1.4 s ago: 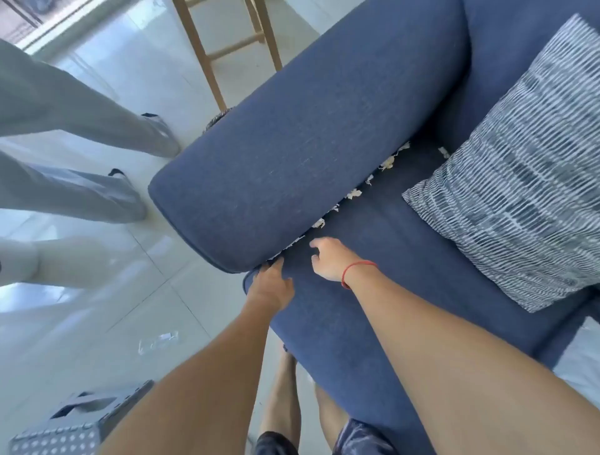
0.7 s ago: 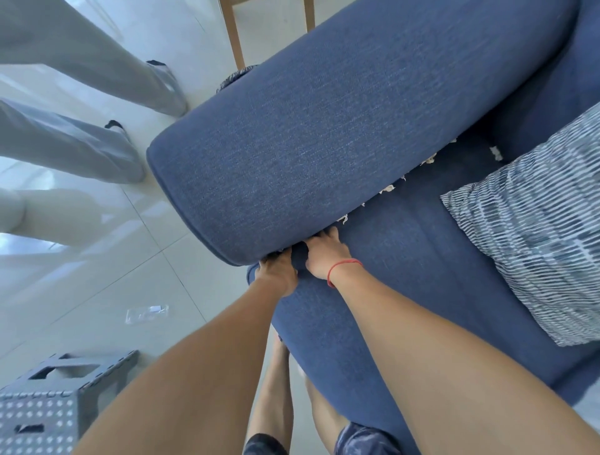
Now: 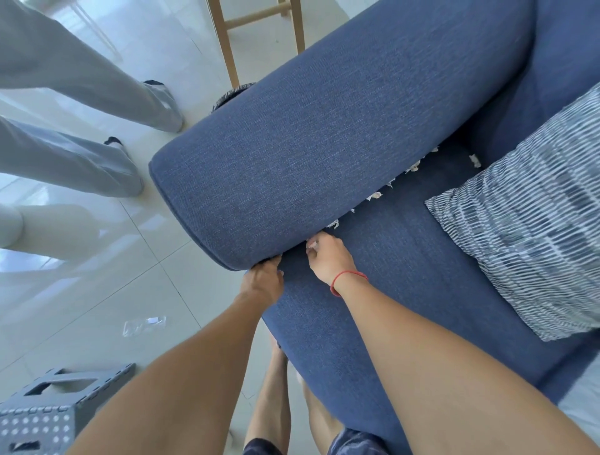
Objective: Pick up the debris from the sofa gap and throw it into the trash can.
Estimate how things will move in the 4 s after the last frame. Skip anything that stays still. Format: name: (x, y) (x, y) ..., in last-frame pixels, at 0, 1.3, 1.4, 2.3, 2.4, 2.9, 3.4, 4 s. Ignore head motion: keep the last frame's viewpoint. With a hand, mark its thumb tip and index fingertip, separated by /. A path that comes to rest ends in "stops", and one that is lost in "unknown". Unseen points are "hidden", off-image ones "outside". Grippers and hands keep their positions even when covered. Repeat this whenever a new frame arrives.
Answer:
white paper scrap: (280, 272) (311, 151) (288, 118) hidden hidden hidden hidden hidden
white paper scrap: (314, 245) (364, 136) (348, 97) hidden hidden hidden hidden hidden
left hand: (280, 270)/(279, 250) (307, 146)/(312, 150) (286, 113)/(292, 115) (230, 61)/(232, 66) (245, 63)/(244, 69) (393, 161)/(378, 130) (343, 250)/(336, 219) (337, 246)/(331, 219)
right hand: (313, 248)/(309, 244) (361, 145)/(367, 168) (351, 106)/(351, 121) (280, 49)/(281, 41) (291, 50)/(298, 37) (429, 178)/(441, 152) (379, 234)/(372, 218) (356, 225)/(344, 220)

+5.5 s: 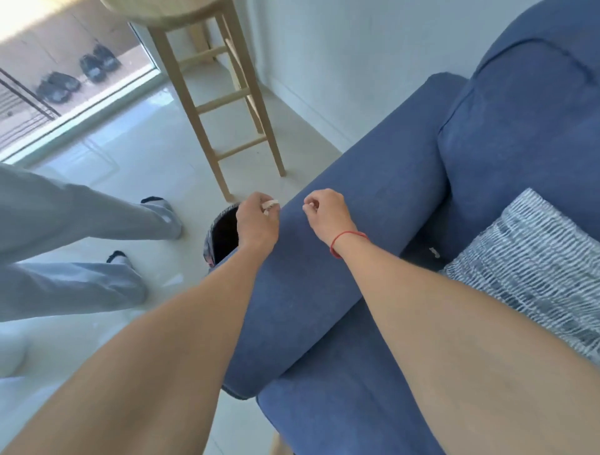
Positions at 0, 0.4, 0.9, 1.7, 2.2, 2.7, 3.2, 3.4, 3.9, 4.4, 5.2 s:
white paper scrap: (270, 205) (232, 207) hidden hidden hidden hidden hidden hidden hidden hidden hidden
white paper scrap: (310, 204) (257, 209) hidden hidden hidden hidden hidden hidden hidden hidden hidden
white paper scrap: (357, 292) (357, 292) (357, 292) (357, 292) (357, 292) (360, 294) (386, 282) (392, 244) (253, 198) (233, 202) hidden
white paper scrap: (371, 276) (371, 276) (371, 276) (371, 276) (371, 276) (393, 273) (420, 270) (427, 237) (302, 185) (250, 203) hidden
left hand: (272, 203)/(273, 204) (228, 206)/(228, 201) (288, 200)/(282, 188) (382, 328)/(370, 303) (362, 313)/(357, 287) (363, 308)/(358, 287) (385, 280)/(384, 270) (389, 243)/(394, 247) (251, 195)/(252, 192) (222, 202)/(227, 198) (406, 233)/(396, 210)
right hand: (311, 203)/(306, 211) (261, 204)/(255, 207) (329, 192)/(327, 189) (415, 308)/(413, 291) (380, 307)/(368, 280) (377, 294)/(367, 275) (422, 271)/(416, 276) (428, 239)/(420, 239) (306, 185)/(300, 194) (263, 205)/(256, 208) (451, 244)/(446, 234)

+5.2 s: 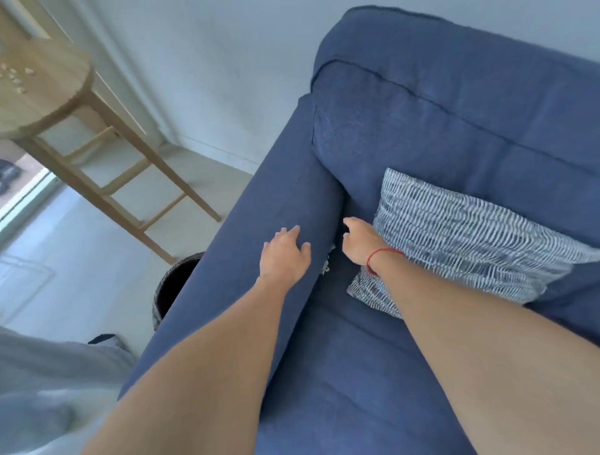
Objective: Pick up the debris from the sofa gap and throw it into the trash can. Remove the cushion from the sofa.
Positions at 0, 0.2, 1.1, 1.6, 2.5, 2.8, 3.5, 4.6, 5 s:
white paper scrap: (325, 267) hidden hidden hidden (331, 230) (288, 236) (138, 274) hidden hidden
white paper scrap: (332, 249) (332, 249) hidden hidden (349, 218) (318, 222) (166, 251) hidden hidden
left hand: (305, 242)/(294, 224) (342, 270)/(332, 252) (336, 276)/(328, 257) (339, 278)/(326, 260) (331, 234)/(324, 232) (281, 239)/(283, 245) (131, 274)/(138, 273) (268, 229)/(259, 209) (427, 211)/(417, 180)
right hand: (349, 236)/(346, 228) (371, 253)/(367, 240) (337, 257)/(331, 250) (336, 249)/(334, 251) (347, 214)/(348, 220) (316, 221)/(317, 226) (164, 252)/(165, 253) (308, 206)/(317, 195) (474, 213)/(485, 201)

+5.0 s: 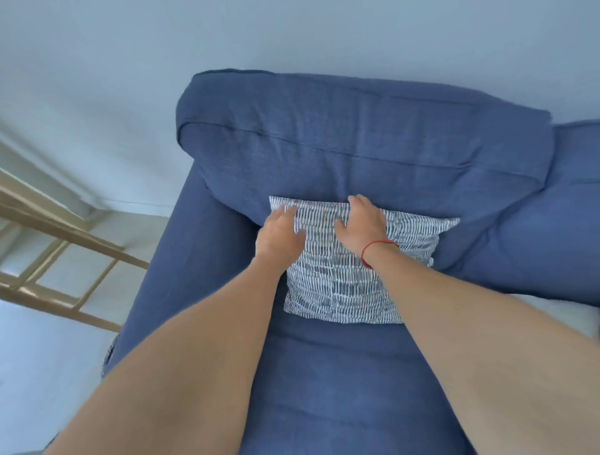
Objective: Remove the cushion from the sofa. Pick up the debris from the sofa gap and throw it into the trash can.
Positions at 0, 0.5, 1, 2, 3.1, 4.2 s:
striped cushion: (345, 263) (352, 270) (343, 310) (334, 430) stops
left hand: (303, 228)/(291, 203) (347, 274)/(330, 227) (330, 339)/(342, 290) (340, 357)/(320, 329) (298, 276)/(300, 260) (286, 264)/(287, 265)
right hand: (339, 220)/(349, 206) (374, 267)/(386, 238) (388, 338)/(366, 298) (369, 353)/(364, 316) (317, 288)/(306, 262) (317, 260)/(312, 259)

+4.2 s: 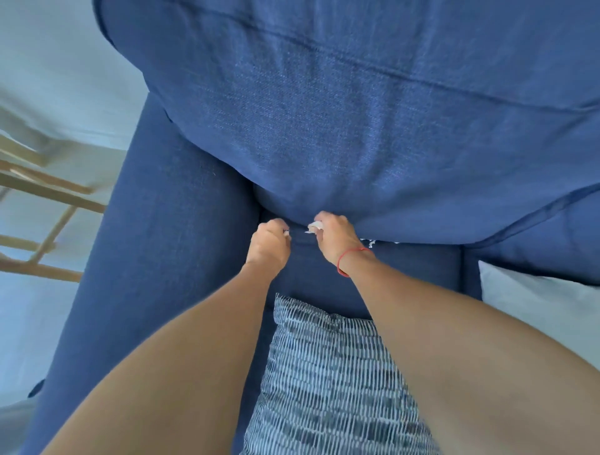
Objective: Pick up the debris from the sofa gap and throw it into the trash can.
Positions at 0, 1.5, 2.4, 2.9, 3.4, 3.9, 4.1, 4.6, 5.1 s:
white paper scrap: (340, 236) (340, 236) (340, 236) (340, 236) (343, 236) (347, 236) (341, 250) (337, 259) (262, 250)
white paper scrap: (369, 243) (369, 243) (369, 243) (369, 243) (369, 243) (372, 240) (373, 241) (368, 260) (286, 238)
left hand: (283, 233)/(283, 233) outside/(3, 330) (317, 275)/(310, 253) (337, 260)/(336, 236) (335, 254)/(345, 231) (336, 252)/(343, 233) (337, 252)/(341, 247) (334, 261)/(333, 247) (257, 250)/(259, 248)
right hand: (324, 230)/(317, 227) (38, 280)/(22, 298) (351, 276)/(352, 262) (364, 265)/(361, 245) (358, 262)/(355, 234) (364, 255)/(360, 243) (372, 255)/(368, 250) (375, 263)/(366, 260) (303, 237)/(291, 233)

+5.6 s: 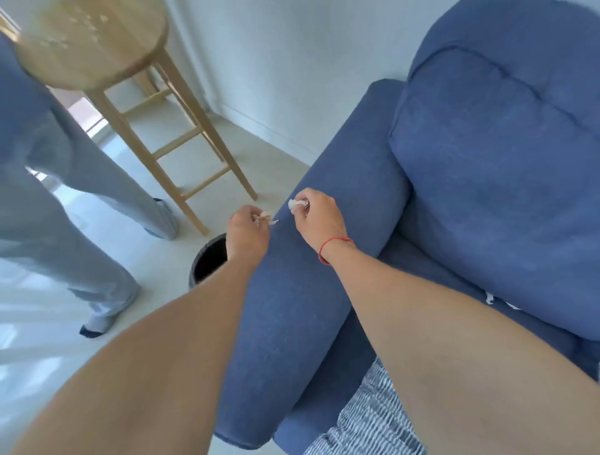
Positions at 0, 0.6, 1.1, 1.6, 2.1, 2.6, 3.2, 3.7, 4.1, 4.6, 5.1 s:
white paper scrap: (265, 219) (199, 262) hidden hidden hidden hidden hidden hidden hidden hidden hidden
white paper scrap: (297, 204) (211, 250) hidden hidden hidden hidden hidden hidden hidden hidden hidden
white paper scrap: (489, 298) (489, 298) (489, 298) (489, 298) (489, 298) (485, 304) (497, 306) (487, 297) (396, 234) (214, 236) (204, 245)
white paper scrap: (513, 306) (513, 306) (513, 306) (513, 306) (513, 306) (513, 308) (513, 311) (518, 320) (438, 246) (248, 223) (216, 241)
left hand: (263, 215)/(262, 216) (187, 255)/(186, 251) (317, 200)/(302, 188) (491, 300)/(474, 282) (485, 310)/(495, 293) (489, 316)/(489, 298) (498, 302)/(494, 303) (482, 293)/(477, 298) (395, 231)/(390, 233) (208, 237)/(211, 238) (187, 238)/(180, 234)
right hand: (304, 203)/(298, 207) (228, 236)/(221, 219) (352, 203)/(355, 186) (534, 320)/(525, 310) (503, 327)/(506, 299) (495, 319)/(504, 299) (512, 328)/(507, 311) (535, 327)/(523, 322) (447, 245)/(438, 246) (256, 220)/(255, 222) (225, 237)/(224, 230)

